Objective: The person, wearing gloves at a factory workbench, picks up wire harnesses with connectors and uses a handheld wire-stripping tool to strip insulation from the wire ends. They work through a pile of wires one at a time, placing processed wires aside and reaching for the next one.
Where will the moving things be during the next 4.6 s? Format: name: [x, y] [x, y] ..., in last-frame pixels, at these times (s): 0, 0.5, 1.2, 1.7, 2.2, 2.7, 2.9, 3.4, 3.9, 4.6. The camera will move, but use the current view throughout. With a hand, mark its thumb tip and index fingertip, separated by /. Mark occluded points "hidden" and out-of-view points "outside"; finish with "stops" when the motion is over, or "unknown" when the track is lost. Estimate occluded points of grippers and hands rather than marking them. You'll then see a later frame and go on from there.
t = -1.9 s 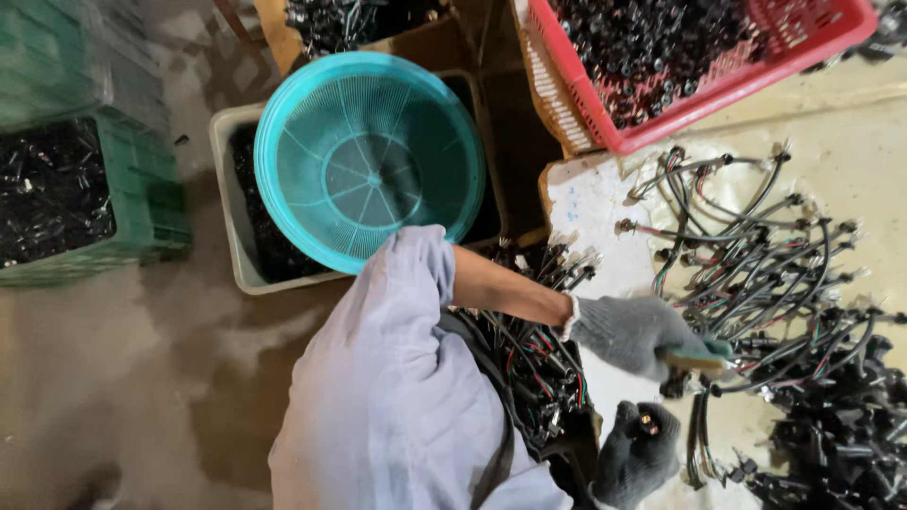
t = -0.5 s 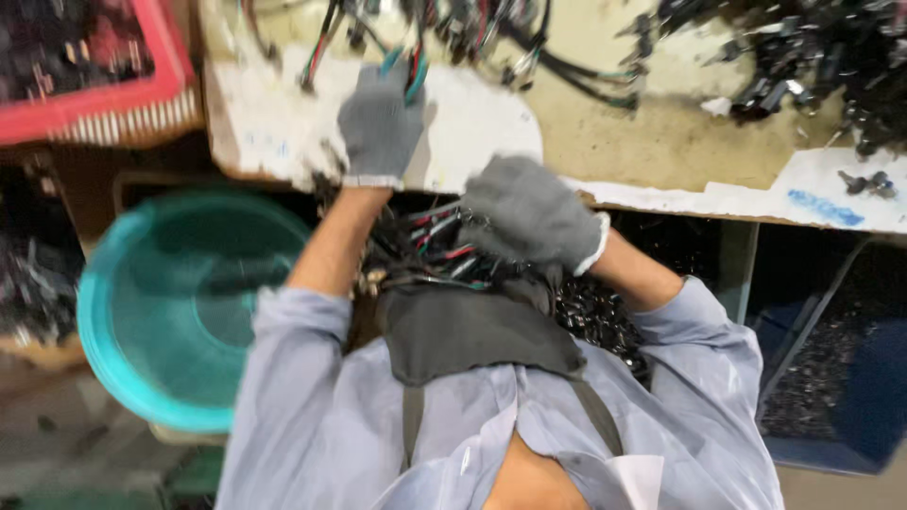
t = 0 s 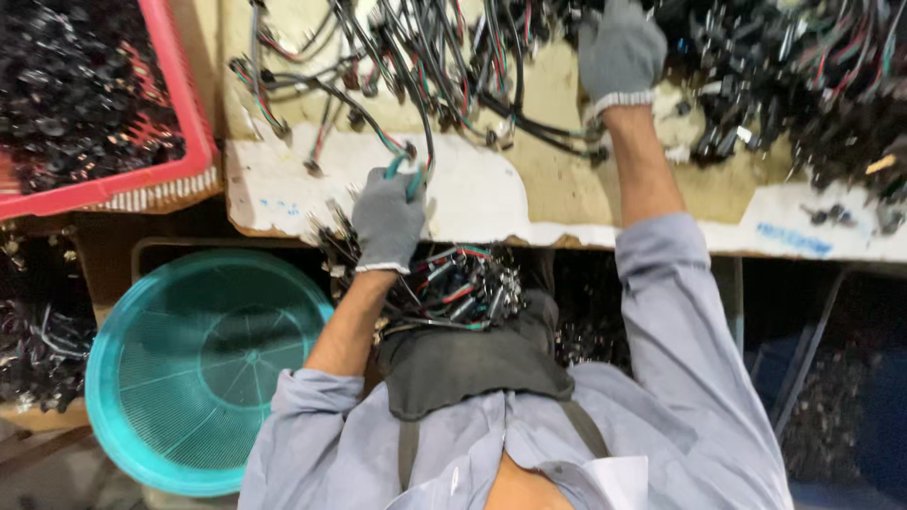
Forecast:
teal-handled pliers: [405, 177] [418, 152] [416, 226] [299, 271] [430, 183] [407, 179] [361, 176] [393, 173] [396, 159] [430, 241]
black wire harness: [418, 102] [419, 96] [463, 176] [473, 225] hidden hidden hidden hidden hidden hidden
black wire harness: hidden hidden hidden hidden hidden [369, 125] [368, 123] [367, 116] [384, 107] [526, 197]
black ignition switch housing: hidden [637, 110] [469, 256] [450, 275] hidden hidden hidden hidden hidden hidden
black ignition switch housing: hidden hidden hidden hidden hidden hidden hidden hidden [627, 133] [481, 267]
left hand: [423, 178]/[414, 183] [437, 164]/[426, 147] [459, 253]/[462, 216] [361, 277]/[393, 284] [461, 209]/[446, 195] [434, 202]/[413, 200] [396, 184]/[384, 170] [414, 192]/[404, 177] [417, 178]/[406, 166] [463, 260]/[469, 234]

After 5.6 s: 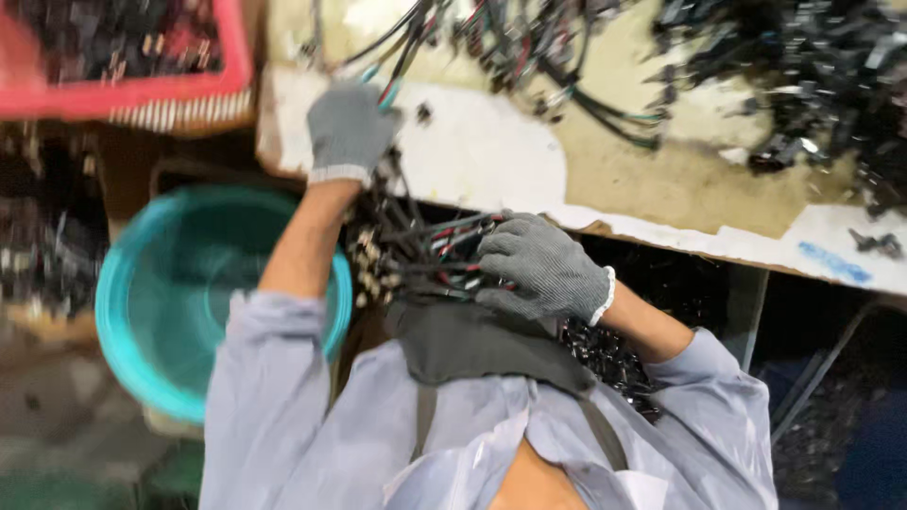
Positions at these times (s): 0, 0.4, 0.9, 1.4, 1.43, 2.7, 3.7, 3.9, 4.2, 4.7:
teal-handled pliers: [377, 88] [445, 130] [425, 136] [468, 134] [468, 134] [363, 198] [543, 97] [535, 127] [517, 133] [490, 121]
black wire harness: [411, 42] [488, 113] [501, 95] [520, 92] [520, 92] [509, 171] hidden hidden hidden hidden
black wire harness: hidden hidden hidden hidden hidden hidden [545, 40] [510, 52] [483, 45] [514, 74]
black ignition switch housing: hidden hidden hidden [721, 12] [724, 13] [475, 244] hidden hidden hidden hidden
black ignition switch housing: hidden hidden hidden hidden hidden hidden hidden hidden [658, 47] [565, 182]
left hand: [391, 104]/[369, 103] [460, 167]/[462, 131] [449, 155]/[440, 132] [483, 158]/[462, 123] [483, 156]/[464, 120] [423, 228]/[423, 215] [548, 108]/[547, 100] [528, 145]/[520, 144] [516, 155]/[522, 139] [518, 160]/[527, 129]
right hand: [484, 305]/[492, 273] [622, 84]/[651, 72] [660, 11]/outside [672, 11]/outside [671, 12]/[712, 0] [473, 255]/[492, 229] [537, 186]/[555, 148] [626, 33]/[669, 20] [621, 49]/[660, 22] [525, 188]/[558, 167]

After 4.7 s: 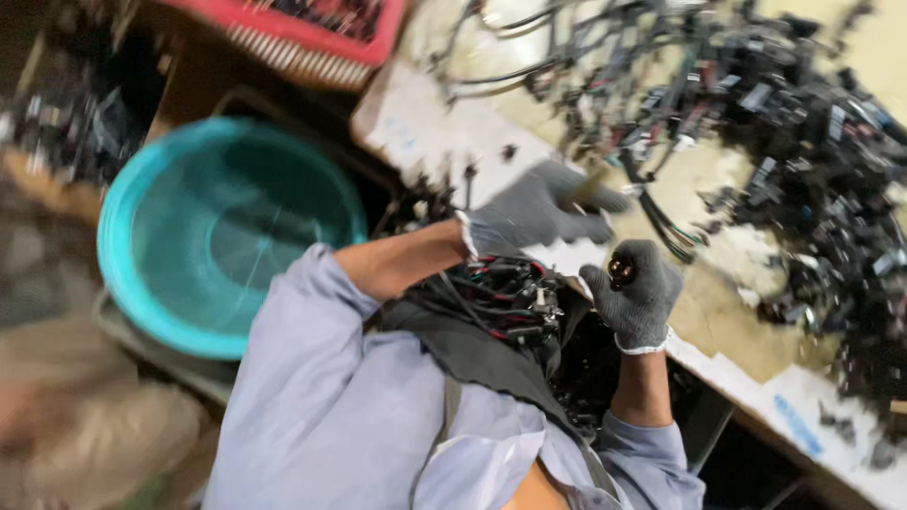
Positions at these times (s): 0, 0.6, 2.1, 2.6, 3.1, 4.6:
teal-handled pliers: [584, 191] [592, 169] [597, 328] [577, 164] [576, 233] [569, 215]
black wire harness: [624, 163] [593, 224] [496, 249] hidden hidden hidden
black wire harness: hidden hidden hidden [607, 135] [602, 177] [575, 158]
left hand: [596, 234]/[611, 211] [605, 231]/[602, 217] [585, 312]/[599, 295] [599, 180]/[579, 164] [581, 240]/[568, 227] [554, 222]/[547, 219]
right hand: [582, 259]/[619, 254] [586, 248]/[597, 253] [503, 364]/[504, 327] [670, 223]/[693, 216] [768, 141]/[780, 129] [598, 248]/[612, 246]

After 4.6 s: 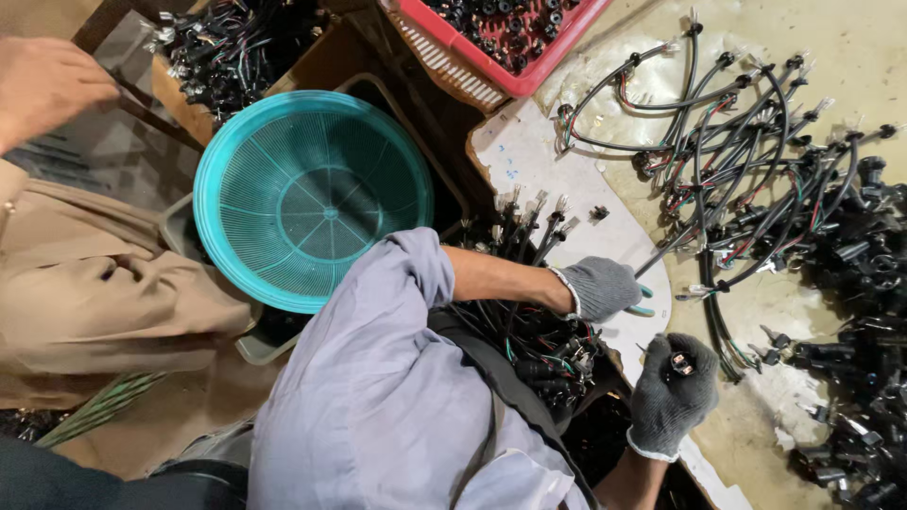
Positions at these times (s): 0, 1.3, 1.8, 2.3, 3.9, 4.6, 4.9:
teal-handled pliers: [638, 300] [676, 335] [649, 272] [608, 272] [578, 352] [636, 297] [597, 268]
black wire harness: [663, 251] [648, 279] hidden hidden hidden hidden hidden
black wire harness: hidden hidden [694, 244] [655, 251] [619, 294] hidden hidden
black wire harness: hidden hidden hidden hidden hidden [676, 264] [656, 262]
left hand: [620, 301]/[614, 296] [673, 365]/[655, 347] [646, 302]/[643, 277] [605, 306]/[593, 286] [604, 423]/[619, 402] [639, 305]/[628, 290] [598, 296]/[604, 278]
right hand: [659, 343]/[673, 346] [531, 414]/[545, 371] [804, 320]/[833, 327] [818, 295]/[863, 299] [557, 369]/[577, 349] unknown

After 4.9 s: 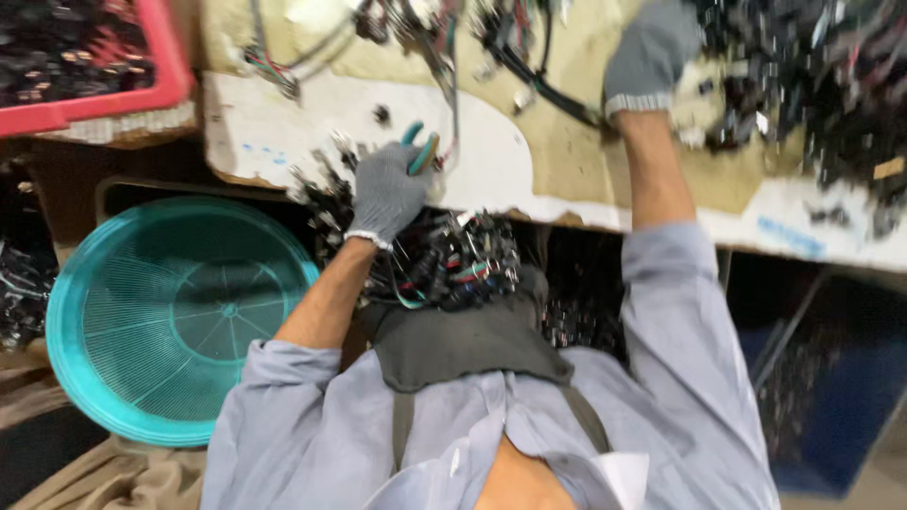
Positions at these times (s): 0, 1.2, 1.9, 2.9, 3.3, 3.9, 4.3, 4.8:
teal-handled pliers: [418, 147] [414, 120] [438, 103] [444, 186] [441, 219] [369, 221] [472, 332] [455, 219]
black wire harness: [453, 92] [432, 41] [440, 34] [526, 163] [513, 165] [490, 176] [434, 169] [398, 270]
black ignition switch housing: hidden hidden [560, 172] [495, 235] [494, 251] hidden hidden hidden
left hand: [440, 170]/[432, 148] [431, 157]/[413, 137] [432, 129]/[437, 122] [463, 214]/[470, 176] [468, 248]/[463, 231] [432, 248]/[402, 207] [493, 381]/[508, 341] unknown

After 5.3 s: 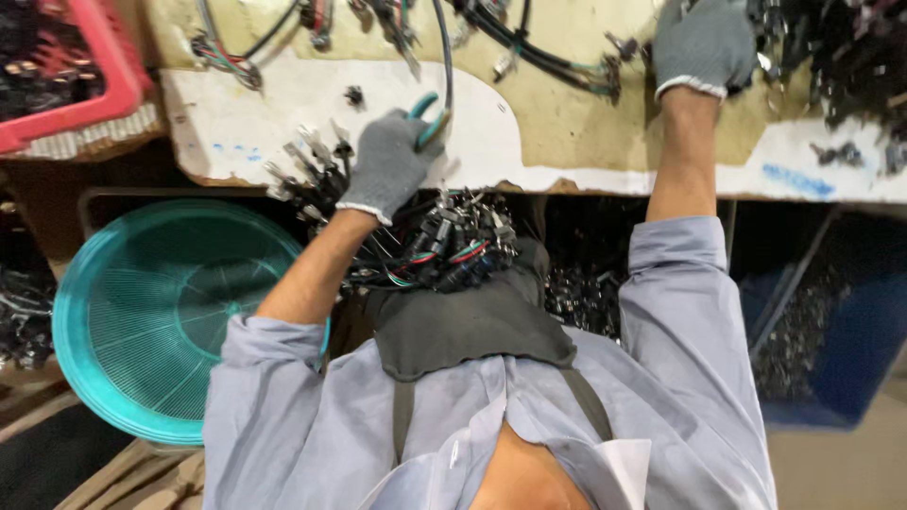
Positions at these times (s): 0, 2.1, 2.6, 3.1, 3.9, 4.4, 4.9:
teal-handled pliers: [428, 120] hidden [427, 114] [417, 122] [403, 95] [375, 63] [303, 19]
black wire harness: hidden hidden [417, 53] [421, 51] [388, 6] outside outside
right hand: outside [525, 89]/[549, 50] [508, 47]/[506, 21] unknown

